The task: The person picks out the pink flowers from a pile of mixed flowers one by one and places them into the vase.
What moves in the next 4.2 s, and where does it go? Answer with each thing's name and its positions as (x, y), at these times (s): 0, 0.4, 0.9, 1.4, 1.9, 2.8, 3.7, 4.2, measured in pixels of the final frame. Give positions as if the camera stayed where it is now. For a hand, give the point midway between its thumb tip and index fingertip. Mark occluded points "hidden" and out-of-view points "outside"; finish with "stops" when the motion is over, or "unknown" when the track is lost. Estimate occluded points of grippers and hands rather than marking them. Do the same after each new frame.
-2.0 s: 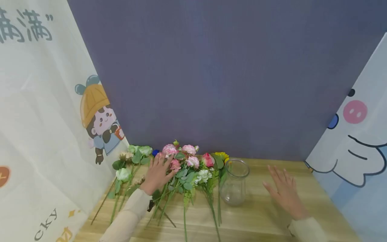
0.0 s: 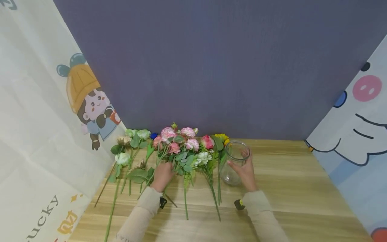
peach-pink peony stem: (171, 151) (171, 151) (171, 151) (171, 151) (171, 149) (171, 149) (173, 138) (175, 132)
left hand: (173, 175) (170, 179) (170, 182) (168, 184) (171, 182) (171, 178) (173, 167) (175, 164)

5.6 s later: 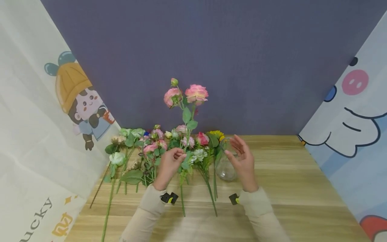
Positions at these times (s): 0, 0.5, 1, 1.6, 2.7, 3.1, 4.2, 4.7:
peach-pink peony stem: (189, 121) (202, 123) (215, 124) (220, 125) (225, 126) (234, 122) (260, 114) (274, 111)
left hand: (187, 155) (196, 157) (205, 160) (208, 161) (210, 161) (206, 159) (184, 157) (180, 158)
right hand: (233, 144) (216, 145) (211, 146) (216, 145) (222, 142) (229, 140) (253, 128) (265, 125)

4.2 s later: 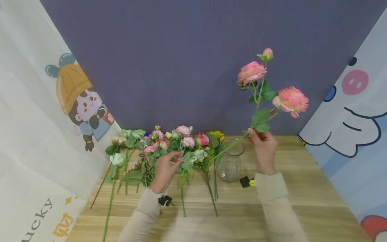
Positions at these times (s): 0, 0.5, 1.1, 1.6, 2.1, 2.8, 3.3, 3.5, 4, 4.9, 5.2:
peach-pink peony stem: (259, 114) (273, 111) (279, 108) (277, 113) (265, 118) (249, 123) (239, 128) (235, 129) (231, 131) (229, 129) (227, 128)
left hand: (185, 158) (180, 158) (178, 157) (179, 160) (180, 161) (180, 165) (180, 166) (180, 166) (180, 169) (177, 171) (174, 172)
right hand: (253, 129) (265, 126) (271, 123) (269, 127) (260, 132) (247, 140) (239, 143) (238, 144) (236, 146) (233, 145) (232, 144)

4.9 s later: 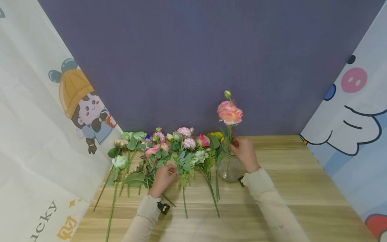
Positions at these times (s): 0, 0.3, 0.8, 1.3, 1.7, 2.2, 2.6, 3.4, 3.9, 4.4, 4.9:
pale pink peony stem: (184, 155) (184, 155) (184, 155) (184, 155) (183, 154) (186, 149) (190, 146) (193, 137) (205, 139) (211, 140) (217, 138)
left hand: (178, 172) (176, 173) (173, 178) (173, 180) (174, 180) (175, 177) (178, 175) (183, 168) (191, 169) (196, 170) (200, 169)
right hand: (234, 145) (233, 144) (231, 143) (232, 142) (232, 143) (232, 143) (228, 145) (213, 155) (203, 160) (202, 159) (206, 158)

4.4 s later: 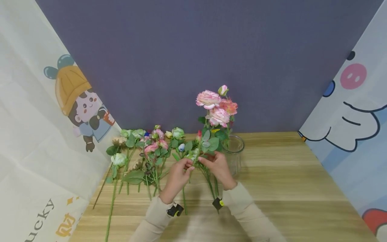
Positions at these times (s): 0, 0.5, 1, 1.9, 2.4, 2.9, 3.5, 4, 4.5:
pale pink peony stem: (210, 137) (216, 135) (219, 134) (242, 123) (256, 120) (273, 118) (283, 115) (275, 118) (264, 121)
left hand: (195, 167) (199, 166) (201, 166) (192, 170) (183, 169) (173, 171) (163, 174) stops
right hand: (202, 157) (205, 155) (208, 153) (232, 142) (244, 136) (260, 131) (268, 128) (260, 132) (250, 138)

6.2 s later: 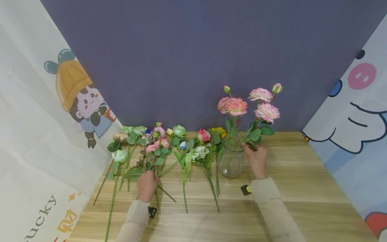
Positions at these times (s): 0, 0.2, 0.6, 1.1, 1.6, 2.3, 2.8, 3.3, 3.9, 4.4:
pink peony stem: (158, 154) (158, 154) (158, 154) (158, 152) (159, 150) (169, 143) (177, 140) (189, 139) (205, 141) (212, 142)
left hand: (156, 182) (156, 182) (155, 181) (154, 180) (155, 177) (161, 167) (169, 165) (178, 164) (189, 166) (195, 166)
right hand: (247, 144) (247, 142) (247, 142) (249, 142) (252, 143) (251, 145) (241, 150) (219, 160) (202, 158) (202, 153)

